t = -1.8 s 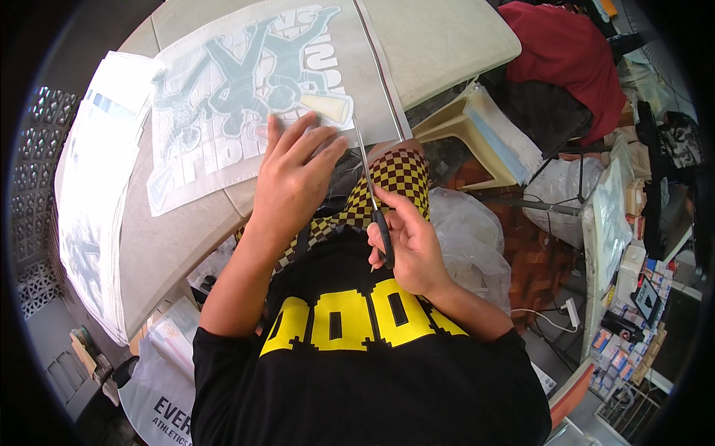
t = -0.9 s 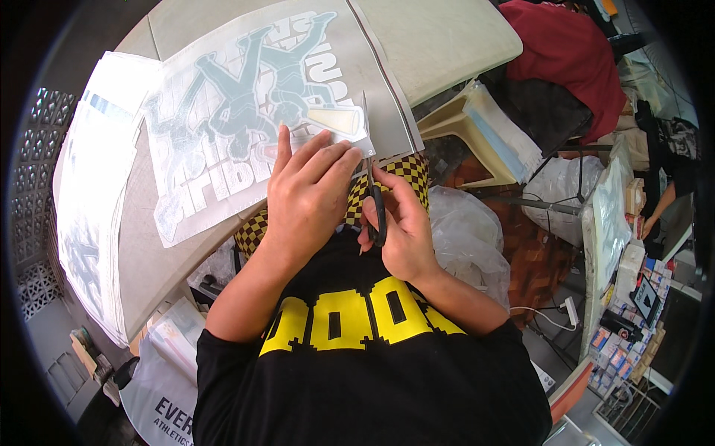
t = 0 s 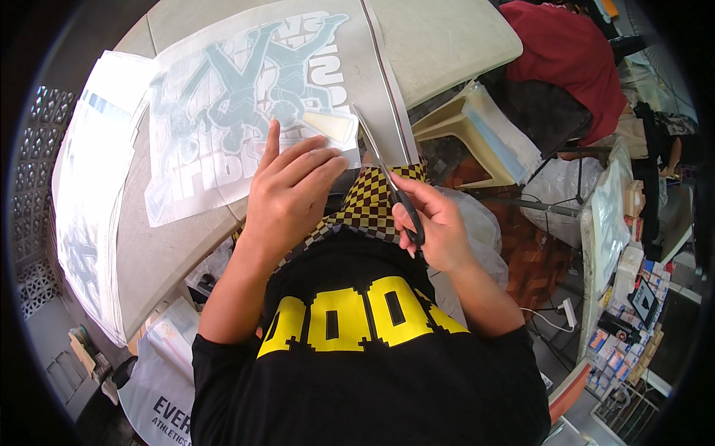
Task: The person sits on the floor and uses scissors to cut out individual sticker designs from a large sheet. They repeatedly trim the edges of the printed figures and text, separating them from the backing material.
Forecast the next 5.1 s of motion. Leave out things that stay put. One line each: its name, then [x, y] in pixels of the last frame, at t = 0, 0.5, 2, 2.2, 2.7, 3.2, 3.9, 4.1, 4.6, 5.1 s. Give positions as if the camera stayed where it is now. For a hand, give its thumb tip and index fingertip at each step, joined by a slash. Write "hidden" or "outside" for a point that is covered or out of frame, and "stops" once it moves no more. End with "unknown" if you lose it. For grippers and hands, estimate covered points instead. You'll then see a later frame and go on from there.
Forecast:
black-handled scissors: [392, 184] [401, 183] [376, 161] [382, 162] [375, 159] [362, 145] [368, 114] [372, 123] [379, 141] [383, 135]
transfer sheet with cheerleader figures: [252, 106] [255, 104] [253, 128] [256, 136] [267, 151] [268, 151] [271, 147] [268, 151] [259, 162] [255, 165]
film offcut with dark stripes: [390, 95] [389, 96] [393, 77] [396, 78] [401, 80] [403, 84] [405, 84] [402, 84] [393, 87] [394, 89]
left hand: [327, 173]/[342, 162] [318, 175]/[334, 166] [334, 213]/[351, 199] [339, 221]/[359, 204] [250, 166]/[254, 141] [255, 172]/[258, 146] [255, 173]/[258, 148] [251, 179]/[255, 152] [306, 193]/[310, 137] [306, 196]/[312, 142]
right hand: [397, 209]/[387, 175] [411, 206]/[398, 176] [367, 167]/[364, 144] [364, 166]/[364, 141] [363, 162]/[361, 137] [355, 158]/[355, 136] [370, 113]/[359, 104] [369, 129]/[362, 117] [378, 158]/[375, 137] [379, 154]/[379, 133]

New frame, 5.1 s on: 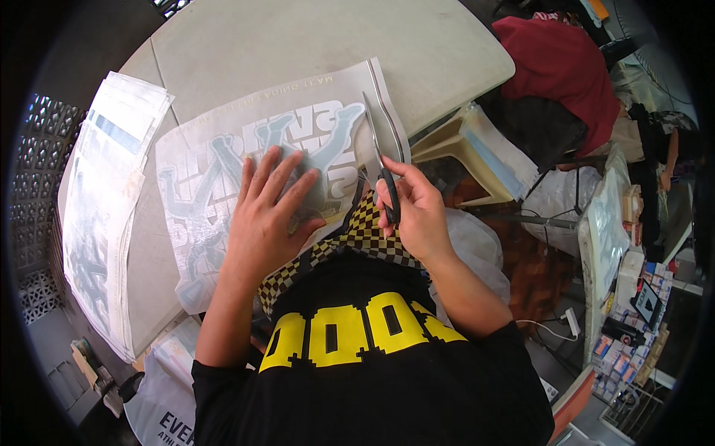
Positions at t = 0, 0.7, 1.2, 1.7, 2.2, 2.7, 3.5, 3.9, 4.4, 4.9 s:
black-handled scissors: [382, 165] [382, 159] [381, 147] [376, 132] [376, 129] [374, 128] [536, 222] [475, 300] [605, 366] [585, 386]
transfer sheet with cheerleader figures: [263, 195] [262, 193] [261, 195] [260, 191] [260, 187] [257, 190] [262, 179] [267, 168] [277, 105] [243, 117]
film offcut with dark stripes: [391, 120] [386, 119] [384, 113] [386, 105] [380, 98] [383, 104] [511, 233] [466, 300] hidden hidden
left hand: [311, 224]/[315, 174] [312, 223]/[317, 173] [311, 223]/[316, 175] [311, 223]/[315, 176] [311, 221]/[314, 175] [301, 217]/[311, 178] [291, 213]/[304, 175] [265, 200]/[277, 167] [326, 149]/[328, 112] [330, 211]/[343, 188]
right hand: [378, 184]/[379, 162] [376, 175]/[376, 159] [374, 161]/[375, 147] [367, 145]/[370, 134] [370, 141]/[375, 122] [367, 142]/[370, 124] [515, 228]/[533, 218] [468, 300]/[473, 304] [584, 381]/[613, 360] [578, 396]/[588, 390]

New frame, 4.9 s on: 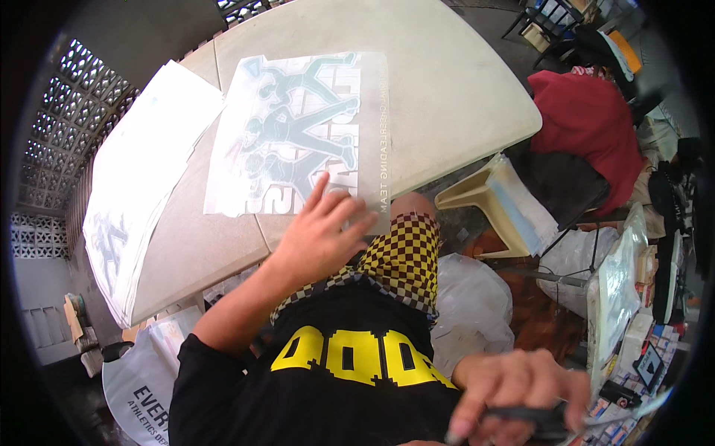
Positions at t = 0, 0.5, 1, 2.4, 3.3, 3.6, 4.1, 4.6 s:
black-handled scissors: [564, 421] [402, 267] [401, 258] [405, 229] [410, 198] [412, 180] [413, 159] [412, 133]
transfer sheet with cheerleader figures: [296, 134] [313, 125] [315, 128] [322, 137] [319, 149] [313, 154] [307, 161] [303, 163]
left hand: [355, 235]/[371, 216] [360, 202]/[374, 192] [362, 206]/[380, 195] [374, 222]/[393, 211] [374, 241]/[394, 231] [375, 252]/[393, 241] [372, 263]/[391, 251] [368, 269]/[387, 258]
right hand: [556, 434]/[565, 421] [398, 291]/[398, 266] [389, 276]/[393, 258] [398, 239]/[394, 230] [404, 203]/[404, 184] [406, 188]/[407, 170] [407, 167]/[407, 157] [408, 142]/[405, 136]

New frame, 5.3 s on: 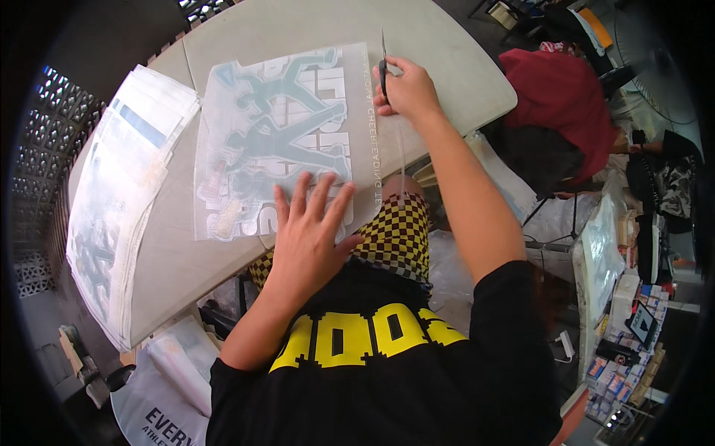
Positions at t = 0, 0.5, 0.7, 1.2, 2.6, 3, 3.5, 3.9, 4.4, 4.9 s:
black-handled scissors: [383, 62] [363, 59] [367, 37] [610, 228] [461, 285] [449, 261] [433, 230] [424, 223] [457, 186] [426, 227]
transfer sheet with cheerleader figures: [285, 143] [268, 135] [280, 130] [619, 178] [596, 252] stops
transfer sheet with figures, TEAM PHI text and blue bar: [114, 195] [114, 195] [114, 195] [114, 195] [114, 195] [114, 195] [105, 213] [105, 209] [77, 211] [208, 177]
thin clear film offcut: [403, 178] [403, 178] [403, 178] [403, 178] [488, 266] hidden hidden hidden hidden hidden
left hand: [347, 236]/[352, 192] [289, 223]/[305, 181] [306, 212]/[307, 180] [376, 178]/[399, 154] [451, 289]/[464, 284] [494, 418]/[513, 398] [179, 123]/[167, 119] [107, 127]/[113, 126] [155, 100]/[158, 88] [320, 216]/[295, 162]
right hand: [375, 73]/[383, 65] [339, 68]/[362, 68] [361, 66]/[365, 52] [617, 223]/[620, 229] [447, 294]/[461, 278] [471, 290]/[492, 288] [426, 243]/[434, 226] [418, 237]/[426, 224] [450, 202]/[457, 184] [424, 245]/[429, 216]

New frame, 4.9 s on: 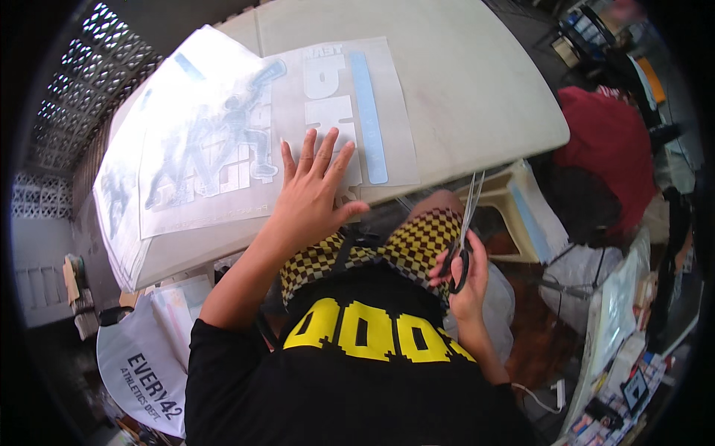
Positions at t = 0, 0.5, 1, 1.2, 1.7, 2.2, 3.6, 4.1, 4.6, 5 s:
black-handled scissors: [461, 240] [409, 256] [409, 256] [409, 255] [408, 258] [408, 242] [412, 198] [413, 159] [412, 124] [424, 103]
transfer sheet with figures, TEAM PHI text and blue bar: [263, 139] [294, 157] [297, 159] [295, 158] [297, 161] [298, 165] [290, 160] [286, 162] [283, 158] [294, 156]
wide clear film offcut: [400, 117] [414, 126] [416, 145] [417, 145] [415, 148] [416, 152] [419, 137] [418, 118] [418, 101] [426, 181]
left hand: [362, 205]/[349, 147] [350, 219]/[369, 194] [376, 225]/[381, 190] [381, 207]/[388, 185] [379, 198]/[389, 187] [382, 209]/[393, 198] [377, 239]/[392, 221] [374, 249]/[391, 233] [370, 247]/[385, 237] [323, 222]/[325, 187]
right hand: [455, 257]/[466, 229] [405, 284]/[409, 246] [404, 277]/[407, 242] [405, 276]/[406, 243] [406, 279]/[405, 248] [402, 260]/[403, 232] [402, 201]/[403, 185] [409, 171]/[406, 159] [407, 134]/[405, 131] [414, 121]/[419, 105]

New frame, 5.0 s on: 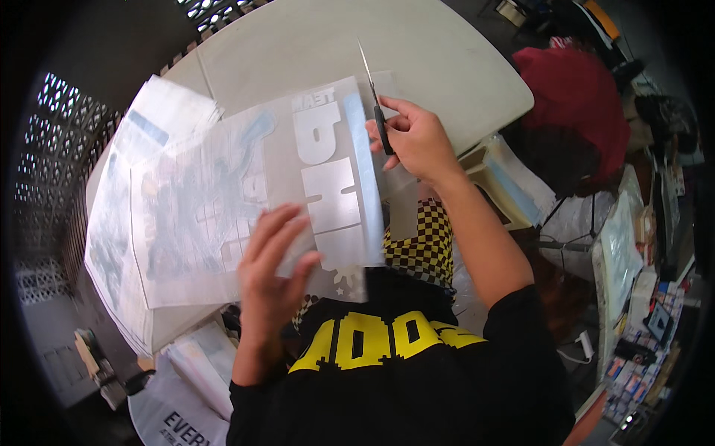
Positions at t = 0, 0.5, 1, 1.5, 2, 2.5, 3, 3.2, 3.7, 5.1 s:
black-handled scissors: [378, 107] [491, 175] [506, 330] [434, 291] [385, 266] [381, 267] [378, 253] [374, 240] [374, 230] [360, 171]
transfer sheet with figures, TEAM PHI text and blue bar: [263, 201] [268, 192] [278, 163] [275, 166] [272, 176] [271, 181] [274, 187] [275, 191] [275, 195] [269, 203]
wide clear film offcut: [399, 184] [460, 172] hidden hidden hidden hidden hidden hidden hidden hidden
left hand: [309, 252]/[302, 220] [266, 221]/[256, 197] [276, 189]/[265, 168] [329, 224]/[333, 217] [332, 224]/[339, 216] [332, 225]/[339, 217] [339, 237]/[344, 226] [339, 242]/[345, 232] [340, 247]/[347, 239] [346, 275]/[354, 267]
right hand: [372, 128]/[374, 109] [498, 190]/[500, 169] [497, 320]/[508, 324] [435, 299]/[423, 279] [384, 284]/[377, 265] [377, 285]/[375, 266] [372, 269]/[369, 253] [368, 257]/[365, 244] [367, 238]/[361, 230] [358, 183]/[357, 179]

